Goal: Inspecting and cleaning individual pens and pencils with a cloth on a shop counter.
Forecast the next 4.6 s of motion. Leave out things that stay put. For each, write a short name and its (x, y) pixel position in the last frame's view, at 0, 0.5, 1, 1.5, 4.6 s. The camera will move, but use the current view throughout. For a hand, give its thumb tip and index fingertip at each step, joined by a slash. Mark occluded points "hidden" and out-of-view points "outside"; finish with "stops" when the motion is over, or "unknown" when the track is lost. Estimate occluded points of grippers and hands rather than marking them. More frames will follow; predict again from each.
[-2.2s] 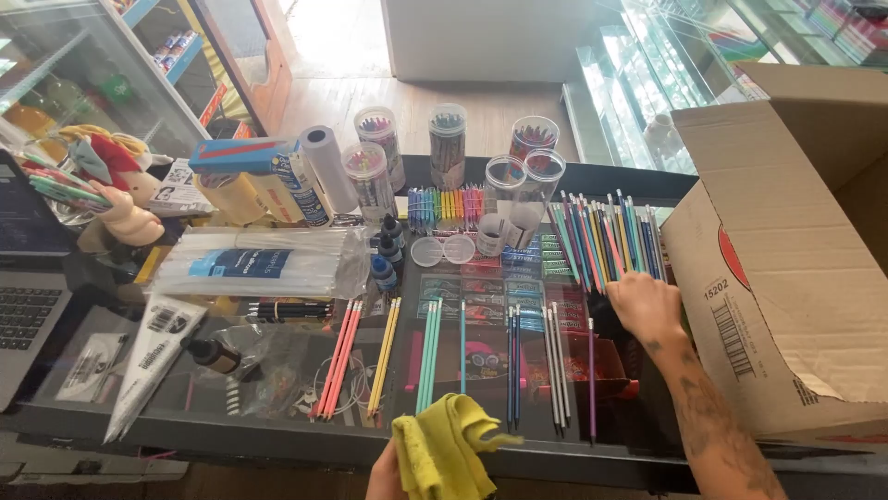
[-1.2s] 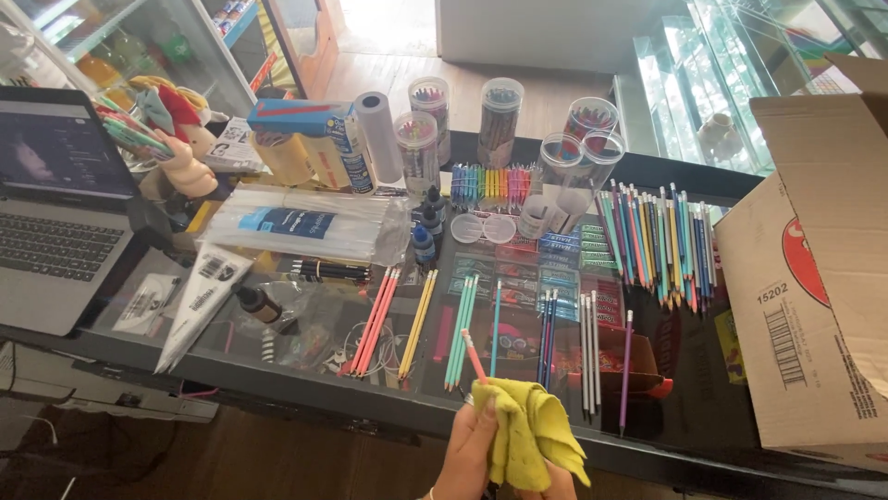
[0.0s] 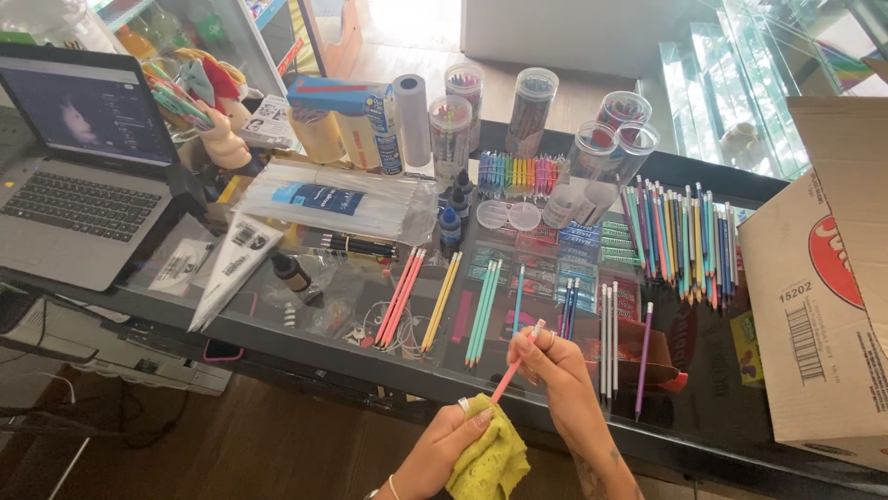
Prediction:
yellow-green cloth: (488, 456) (434, 456) (424, 463) (425, 458) (541, 450)
coral pink pencil: (509, 372) (517, 293) (418, 296) stops
left hand: (493, 411)/(495, 434) (428, 421)/(454, 447) (407, 427)/(439, 442) (403, 422)/(433, 428) (534, 405)/(533, 422)
right hand: (522, 334)/(512, 366) (548, 238)/(536, 263) (419, 261)/(434, 256) (423, 262)/(435, 241) (565, 499)/(570, 440)

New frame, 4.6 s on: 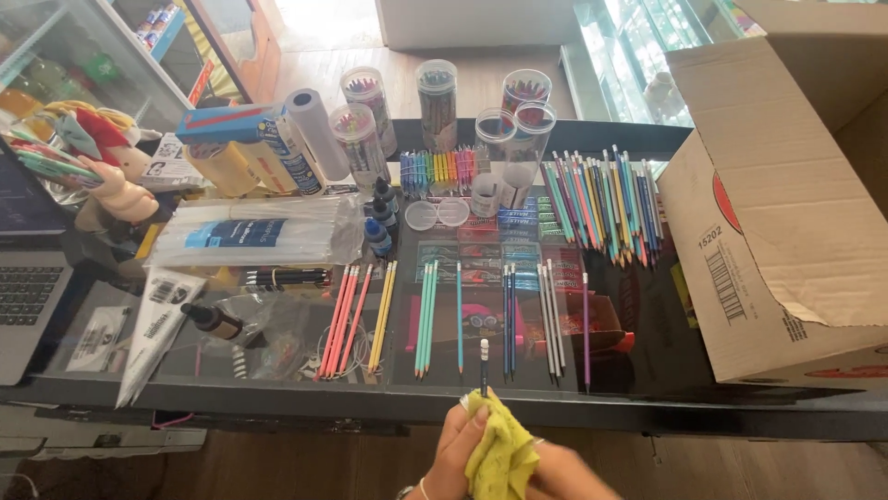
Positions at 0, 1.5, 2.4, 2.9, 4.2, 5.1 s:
yellow-green cloth: (499, 450) (475, 460) (471, 436) (444, 418) (482, 387) (523, 453)
dark navy pencil: (484, 403) (522, 320) (532, 323) stops
purple pencil: hidden hidden hidden hidden (452, 402) (519, 392)
left hand: (487, 406)/(489, 423) (478, 433)/(490, 459) (455, 411)/(464, 410) (399, 389)/(439, 381) (438, 357)/(463, 356) (538, 430)/(532, 450)
right hand: (525, 497)/(524, 435) (517, 277)/(527, 277) (509, 302)/(526, 278) (551, 216)/(560, 215) (503, 442)/(506, 467) (549, 382)/(537, 397)

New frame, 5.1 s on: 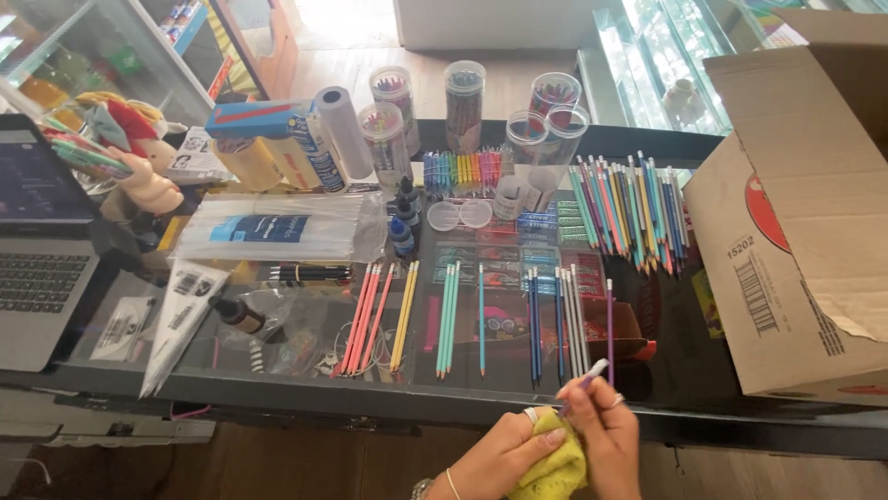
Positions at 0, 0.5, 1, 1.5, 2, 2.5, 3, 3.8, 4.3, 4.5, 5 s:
yellow-green cloth: (552, 458) (515, 454) (459, 431) (449, 426) (448, 427) (447, 425) (449, 419) (454, 403) (511, 352) (515, 346) (519, 376)
purple pencil: (572, 396) (676, 332) (619, 334) (638, 299) (633, 321) stops
coral pink pencil: hidden hidden hidden hidden hidden hidden hidden (608, 214) (526, 344) (539, 357) (506, 391)
left hand: (567, 435)/(560, 455) (516, 422)/(520, 447) (448, 389)/(468, 404) (431, 383)/(452, 393) (431, 383)/(456, 397) (427, 384)/(442, 398) (426, 382)/(442, 392) (425, 373)/(451, 382) (475, 346)/(507, 316) (483, 340)/(494, 303) (474, 363)/(499, 323)
right hand: (577, 388)/(564, 402) (690, 297)/(672, 308) (611, 306)/(627, 300) (612, 330)/(599, 297) (655, 471)/(653, 470) (606, 377)/(623, 329) (617, 319)/(633, 287) (613, 249)/(625, 247) (565, 397)/(567, 414) (568, 419)/(571, 435) (552, 420)/(555, 444)

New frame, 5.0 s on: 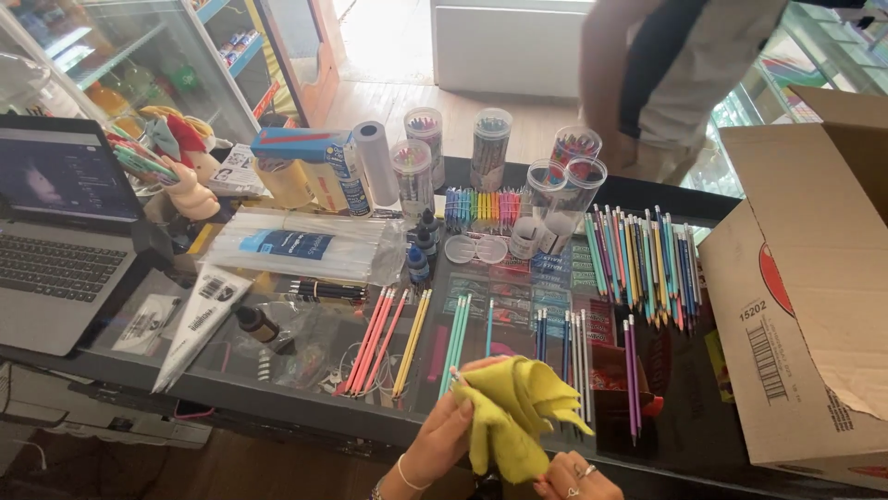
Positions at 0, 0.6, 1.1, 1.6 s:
yellow-green cloth: (516, 414) (502, 452) (487, 466) (453, 485)
coral pink pencil: (502, 428) (494, 396) (496, 398) (496, 312)
left hand: (473, 395)/(502, 359) (497, 409)/(505, 417) (496, 426)/(495, 459) (443, 477)/(450, 473)
right hand: (547, 465)/(549, 491) (547, 450)/(532, 417) (502, 370)/(498, 389) (520, 265)/(509, 282)

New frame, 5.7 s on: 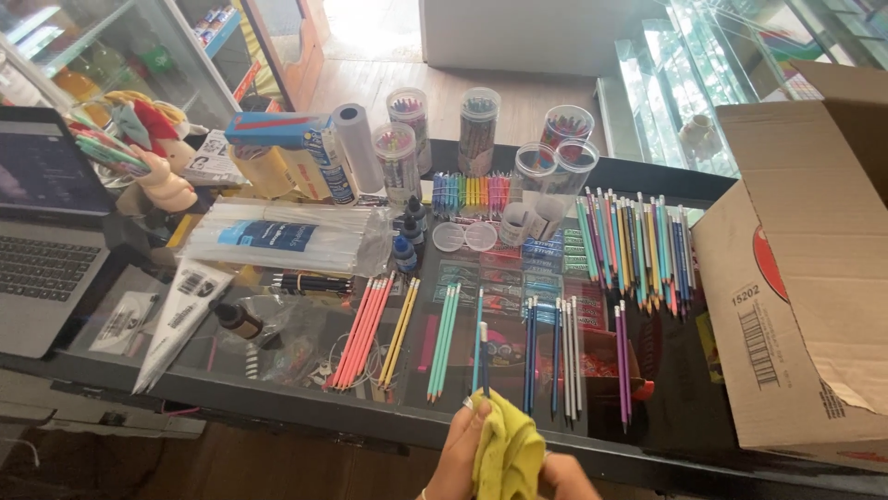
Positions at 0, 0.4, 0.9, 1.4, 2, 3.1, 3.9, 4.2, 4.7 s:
yellow-green cloth: (508, 447) (539, 485) (545, 478) (503, 478) (469, 460) (471, 448) (491, 427) (476, 403) (500, 455)
blue pencil: (486, 386) (552, 429) (573, 404) (611, 338) (543, 355) stops
gold pencil: (635, 253) hidden hidden hidden hidden hidden (496, 393) (466, 425) (476, 395)
left hand: (485, 396)/(500, 406) (550, 449)/(537, 473) (553, 442)/(528, 471) (505, 450)/(504, 464) (464, 411)/(471, 441) (456, 410)/(471, 429) (456, 416)/(496, 395) (436, 389)/(458, 370) (474, 403)/(497, 415)
right hand: (505, 477)/(491, 433) (553, 413)/(545, 425) (577, 378)/(592, 406) (625, 302)/(614, 308) (537, 318)/(551, 306) (619, 266)/(638, 280) (533, 450)/(529, 443) (501, 479)/(498, 472) (491, 478)/(486, 491)

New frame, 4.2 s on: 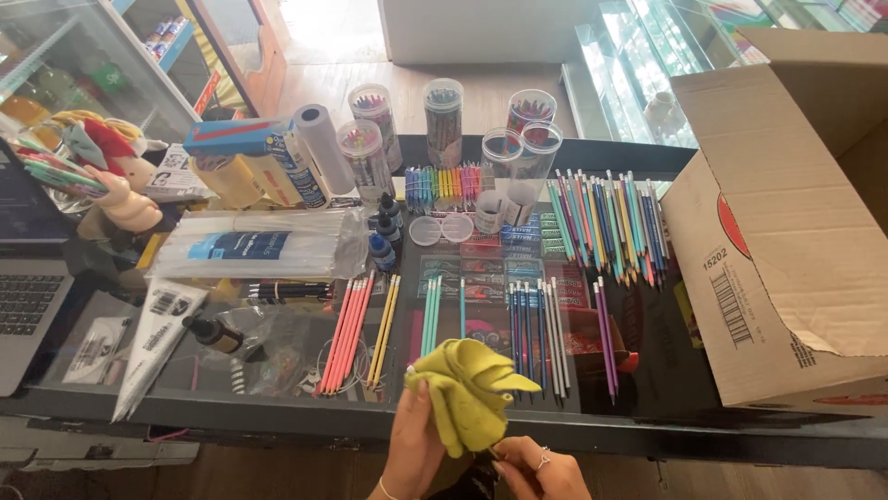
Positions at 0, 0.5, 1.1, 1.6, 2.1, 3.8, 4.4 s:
yellow-green cloth: (466, 392) (495, 440) (534, 462) (560, 471) (469, 439) (478, 395) (462, 395)
gold pencil: (458, 414) (465, 383) (532, 398) (607, 383) (636, 348) (635, 338) (635, 338)
left hand: (425, 383)/(446, 362) (464, 392)/(488, 401) (540, 429)/(545, 424) (571, 449)/(548, 477) (469, 399)/(483, 424) (425, 434)/(470, 410) (421, 353)/(456, 368)
right hand: (498, 463)/(494, 458) (488, 464)/(484, 477) (537, 398)/(525, 411) (645, 341)/(630, 353) (616, 313)/(632, 331) (578, 386)/(581, 391) (506, 460)/(521, 478)

